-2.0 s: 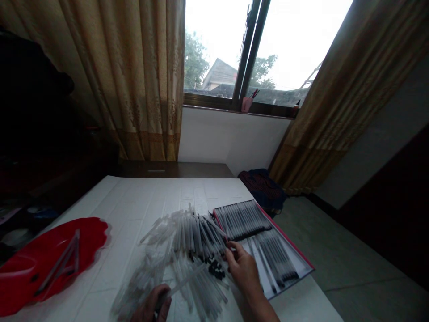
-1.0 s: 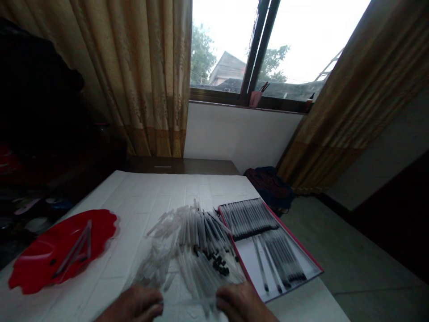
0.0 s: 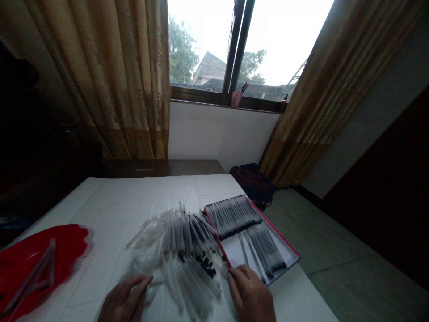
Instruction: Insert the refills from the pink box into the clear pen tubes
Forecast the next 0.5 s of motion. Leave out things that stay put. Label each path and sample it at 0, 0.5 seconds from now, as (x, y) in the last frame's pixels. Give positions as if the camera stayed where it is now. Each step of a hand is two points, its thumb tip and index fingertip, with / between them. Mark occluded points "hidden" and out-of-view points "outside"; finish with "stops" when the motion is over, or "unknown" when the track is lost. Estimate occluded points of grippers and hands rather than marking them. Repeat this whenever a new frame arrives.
right hand: (233, 275)/(228, 276) (255, 269)/(255, 275)

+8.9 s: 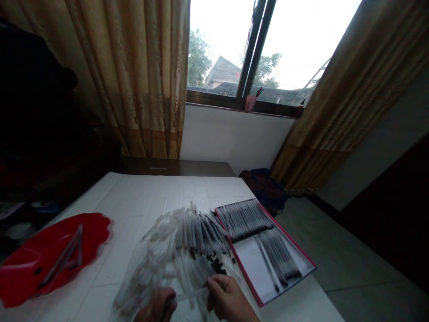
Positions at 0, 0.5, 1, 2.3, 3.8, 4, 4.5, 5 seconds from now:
right hand: (207, 275)/(203, 291) (210, 301)/(208, 311) unknown

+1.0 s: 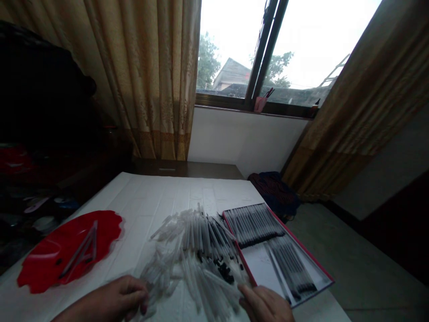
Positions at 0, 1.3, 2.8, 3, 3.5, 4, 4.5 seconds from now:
left hand: (158, 291)/(152, 311) (198, 297)/(207, 276) (191, 306)/(195, 290) (186, 303)/(188, 290) (186, 304)/(188, 289) (188, 305)/(187, 289) (184, 303)/(184, 290)

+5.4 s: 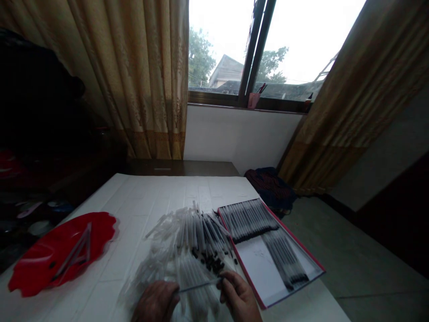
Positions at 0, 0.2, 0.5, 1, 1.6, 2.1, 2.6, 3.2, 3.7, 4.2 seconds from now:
clear pen with black refill: (199, 285) (199, 285) (199, 286) (200, 286) (201, 287) (190, 281) (197, 286) (226, 234) (218, 227) hidden
clear pen tube: hidden hidden hidden hidden hidden hidden hidden (181, 269) (184, 285) (188, 303)
left hand: (175, 302)/(177, 293) (178, 303)/(178, 287) (177, 301)/(180, 289) (179, 306)/(180, 287) (177, 303)/(180, 293) (172, 298)/(175, 286) (174, 300)/(177, 290) (161, 292)/(164, 279) unknown
right hand: (223, 279)/(218, 276) (224, 278)/(219, 275) (224, 278)/(219, 275) (224, 278)/(219, 275) (225, 279)/(220, 275) (223, 272)/(221, 265) (219, 276)/(216, 278) (240, 245)/(241, 245) (224, 247)/(223, 246) (202, 305)/(196, 299)

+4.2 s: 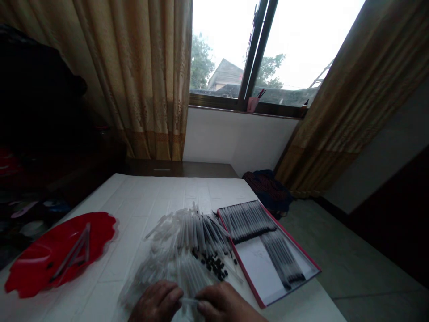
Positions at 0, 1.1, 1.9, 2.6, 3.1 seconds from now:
bunch of black-tipped pens: (284, 260) (284, 260) (281, 252) (279, 248) (257, 262)
left hand: (176, 304)/(182, 293) (157, 283)/(157, 258) (150, 284)/(152, 260) stops
right hand: (203, 304)/(198, 298) (218, 280)/(210, 273) (273, 257)/(286, 244) (278, 254)/(278, 249) (258, 267)/(253, 247)

